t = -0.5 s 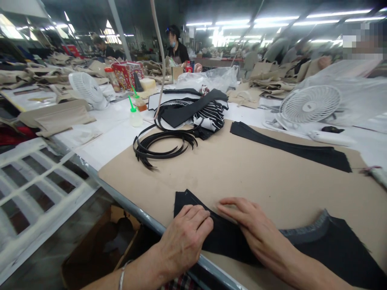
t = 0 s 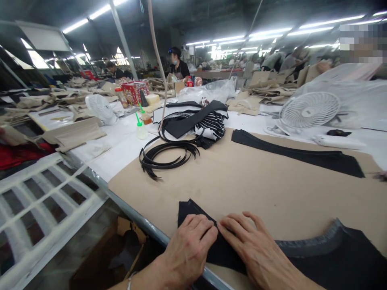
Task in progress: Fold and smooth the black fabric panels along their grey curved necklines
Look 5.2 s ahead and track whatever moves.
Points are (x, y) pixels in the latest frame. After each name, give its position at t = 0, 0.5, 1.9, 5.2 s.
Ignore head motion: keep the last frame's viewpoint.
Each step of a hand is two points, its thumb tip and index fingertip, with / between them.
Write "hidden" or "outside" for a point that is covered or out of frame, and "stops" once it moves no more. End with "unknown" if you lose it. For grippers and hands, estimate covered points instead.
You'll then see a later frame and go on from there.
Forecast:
black fabric panel with grey curved neckline: (272, 259) (277, 259) (267, 261) (258, 245)
left hand: (209, 240)/(221, 234) (198, 224)/(208, 212) (236, 237)/(246, 237) (231, 231)/(239, 225)
right hand: (237, 243)/(213, 227) (240, 243)/(217, 229) (263, 250)/(259, 242) (276, 254)/(262, 242)

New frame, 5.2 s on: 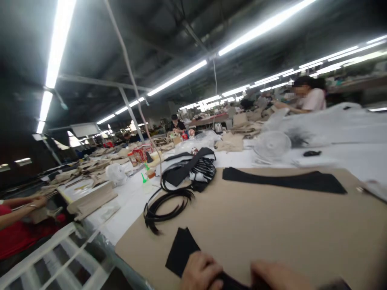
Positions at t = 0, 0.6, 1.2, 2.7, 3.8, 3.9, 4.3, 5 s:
black fabric panel with grey curved neckline: (248, 287) outside outside outside outside outside outside outside
left hand: (219, 273)/(225, 264) (240, 286)/(256, 288) outside outside/(231, 276) outside outside/(262, 287) outside outside
right hand: outside/(256, 285) outside outside outside outside outside outside (260, 282)/outside

